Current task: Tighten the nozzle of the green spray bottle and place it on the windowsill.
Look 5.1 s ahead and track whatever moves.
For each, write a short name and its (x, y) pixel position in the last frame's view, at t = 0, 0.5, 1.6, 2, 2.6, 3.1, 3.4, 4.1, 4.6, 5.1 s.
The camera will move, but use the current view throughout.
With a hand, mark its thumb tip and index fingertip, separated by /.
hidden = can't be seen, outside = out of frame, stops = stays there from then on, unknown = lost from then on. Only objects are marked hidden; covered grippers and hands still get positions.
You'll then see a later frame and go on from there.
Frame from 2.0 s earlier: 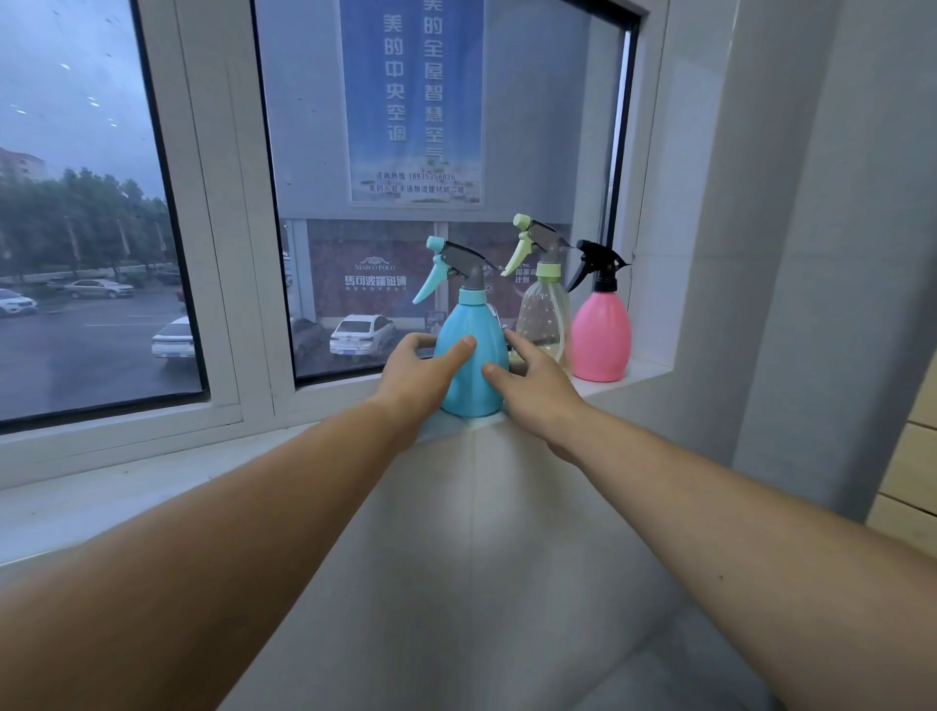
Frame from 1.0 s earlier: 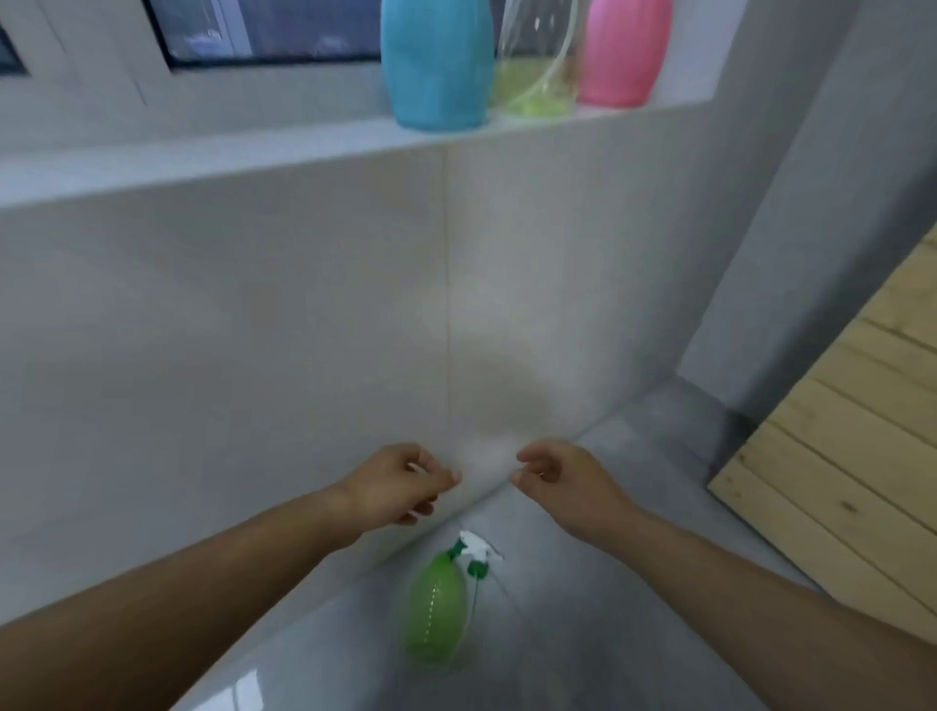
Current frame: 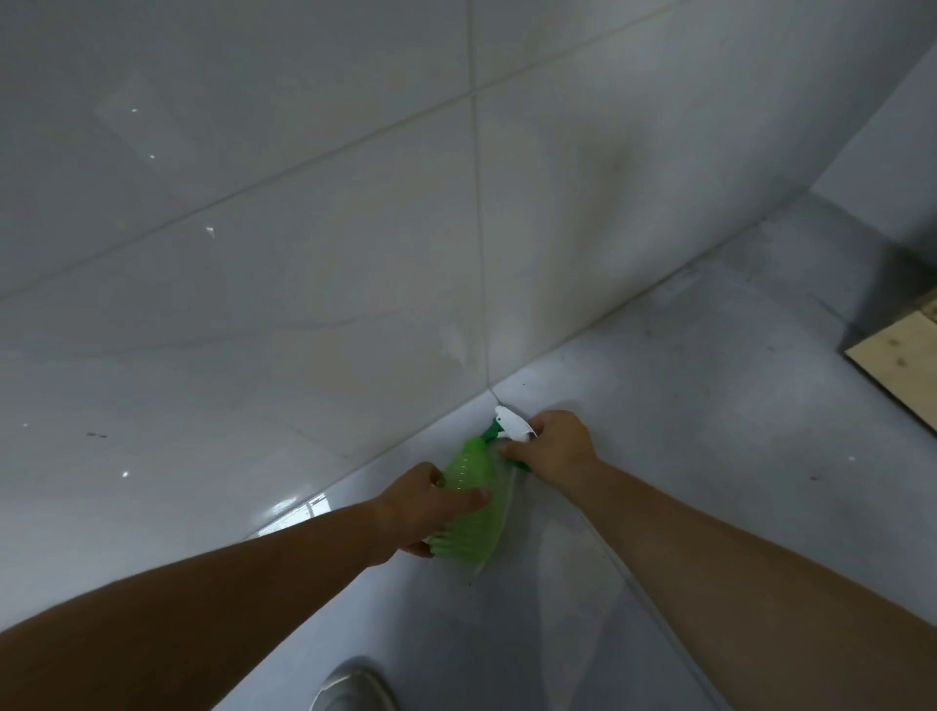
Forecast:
green ribbed spray bottle: (470, 504) (624, 541) hidden hidden hidden hidden hidden hidden hidden hidden
white and green spray nozzle: (511, 427) (835, 324) hidden hidden hidden hidden hidden hidden hidden hidden
left hand: (489, 489)/(456, 486) (643, 536)/(586, 460) unknown
right hand: (496, 449)/(522, 451) (803, 352)/(803, 352) unknown

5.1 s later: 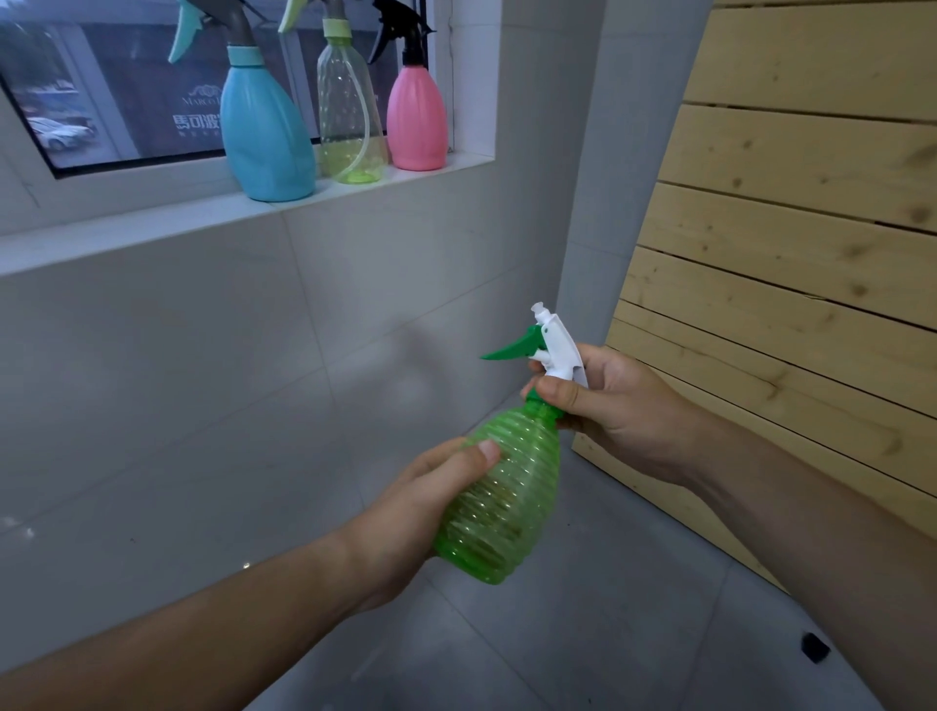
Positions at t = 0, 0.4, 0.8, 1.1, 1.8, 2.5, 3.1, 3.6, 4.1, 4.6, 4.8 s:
green ribbed spray bottle: (502, 493) (501, 493) (499, 492) (499, 490) (500, 487) (501, 487) (498, 484) (497, 483) (494, 471) (484, 470) (484, 464)
white and green spray nozzle: (556, 344) (558, 340) (553, 345) (562, 340) (558, 340) (559, 343) (556, 339) (552, 345) (534, 325) stops
left hand: (502, 454)/(515, 470) (500, 457)/(516, 468) (502, 460)/(515, 460) (492, 450)/(523, 464) (498, 452)/(514, 451) (502, 455)/(516, 447) (500, 450)/(515, 445) (501, 447)/(513, 445) (493, 434)/(503, 436) (506, 445)/(494, 435) (493, 427)/(493, 425)
right hand: (535, 388)/(527, 374) (535, 386)/(525, 371) (533, 391)/(525, 374) (547, 399)/(528, 366) (539, 381)/(522, 365) (528, 375)/(520, 369) (529, 373)/(521, 364) (528, 375)/(522, 368) (537, 370)/(508, 359) (526, 376)/(511, 373) (526, 366)/(509, 368)

